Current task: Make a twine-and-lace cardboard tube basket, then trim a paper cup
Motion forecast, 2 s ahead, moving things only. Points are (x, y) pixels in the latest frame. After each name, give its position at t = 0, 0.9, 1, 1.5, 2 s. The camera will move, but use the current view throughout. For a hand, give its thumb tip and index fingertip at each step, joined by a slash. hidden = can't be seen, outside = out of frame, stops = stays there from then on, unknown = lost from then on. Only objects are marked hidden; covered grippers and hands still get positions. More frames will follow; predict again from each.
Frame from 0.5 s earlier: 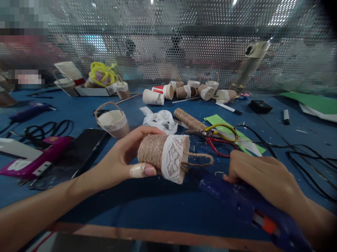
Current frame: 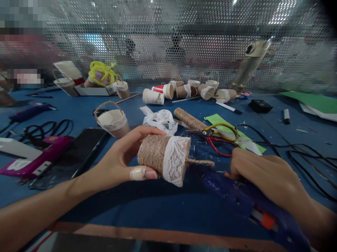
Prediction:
right hand: (235, 192)/(237, 187) (233, 171)/(237, 188) (236, 172)/(241, 190) (242, 175)/(244, 189) (235, 174)/(238, 187)

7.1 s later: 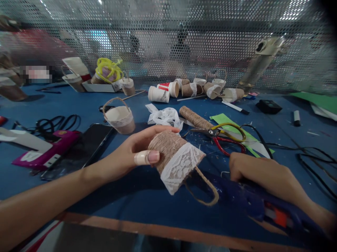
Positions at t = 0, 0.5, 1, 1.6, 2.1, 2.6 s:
twine-wrapped basket with lace trim: (175, 160) (177, 162) (179, 170) (177, 166) stops
left hand: (161, 156)/(176, 131) (166, 157)/(179, 136) (166, 164)/(180, 142) (164, 160)/(178, 140) (165, 158)/(180, 139) (167, 157)/(181, 139)

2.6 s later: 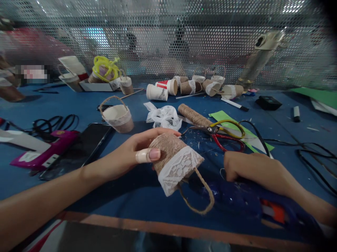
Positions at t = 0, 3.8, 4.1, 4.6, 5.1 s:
twine-wrapped basket with lace trim: (175, 162) (174, 160) (174, 162) (175, 153) (172, 150)
dark blue hot glue gun: (254, 202) (260, 194) (260, 177) (257, 169) (258, 176)
left hand: (163, 155)/(178, 136) (159, 151)/(172, 142) (162, 138)/(174, 142) (166, 160)/(177, 146) (156, 140)/(174, 148)
right hand: (229, 169)/(234, 189) (234, 172)/(243, 186) (235, 170)/(242, 173) (234, 165)/(244, 168) (238, 169)/(244, 168)

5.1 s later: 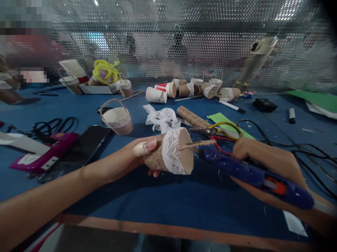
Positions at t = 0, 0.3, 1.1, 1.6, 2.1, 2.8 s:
dark blue hot glue gun: (254, 176) (252, 176) (247, 179) (250, 182) (249, 183) (251, 184)
left hand: (155, 142)/(173, 150) (159, 145)/(174, 151) (163, 145)/(167, 156) (158, 144)/(170, 149) (156, 143)/(169, 149) (155, 143)/(169, 148)
right hand: (235, 170)/(240, 169) (234, 169)/(238, 169) (237, 167)/(236, 169) (237, 163)/(238, 172) (239, 159)/(235, 170) (236, 161)/(238, 171)

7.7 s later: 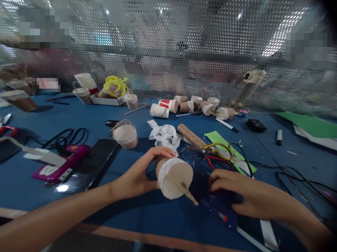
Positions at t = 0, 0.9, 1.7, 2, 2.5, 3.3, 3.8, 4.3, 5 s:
twine-wrapped basket with lace trim: (173, 176) (175, 173) (183, 174) (190, 179) (192, 191) (194, 185) (187, 185) (181, 181) (184, 178)
dark blue hot glue gun: (219, 209) (243, 146) (235, 145) stops
left hand: (170, 185)/(172, 159) (169, 189)/(173, 155) (178, 188)/(181, 157) (185, 196)/(185, 160) (189, 222)/(188, 175) (185, 206)/(184, 167) (182, 205)/(185, 166) (185, 203)/(182, 166) (179, 194)/(183, 162)
right hand: (245, 205)/(214, 199) (245, 148)/(241, 144) (216, 214)/(207, 183) (214, 209)/(212, 175) (204, 213)/(198, 165) (202, 213)/(197, 160) (201, 209)/(198, 164) (202, 209)/(201, 166) (209, 191)/(209, 171)

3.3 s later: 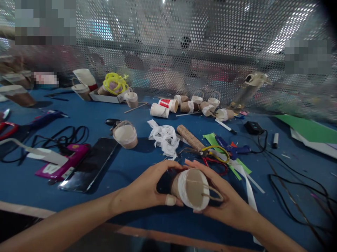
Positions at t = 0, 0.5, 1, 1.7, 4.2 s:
twine-wrapped basket with lace trim: (191, 188) (185, 187) (179, 184) (182, 181) (183, 188)
left hand: (182, 207)/(182, 170) (179, 206)/(183, 170) (182, 204)/(180, 170) (177, 195)/(181, 166) (176, 207)/(183, 173)
right hand: (197, 213)/(195, 164) (196, 210)/(196, 168) (197, 210)/(198, 170) (204, 194)/(206, 176) unknown

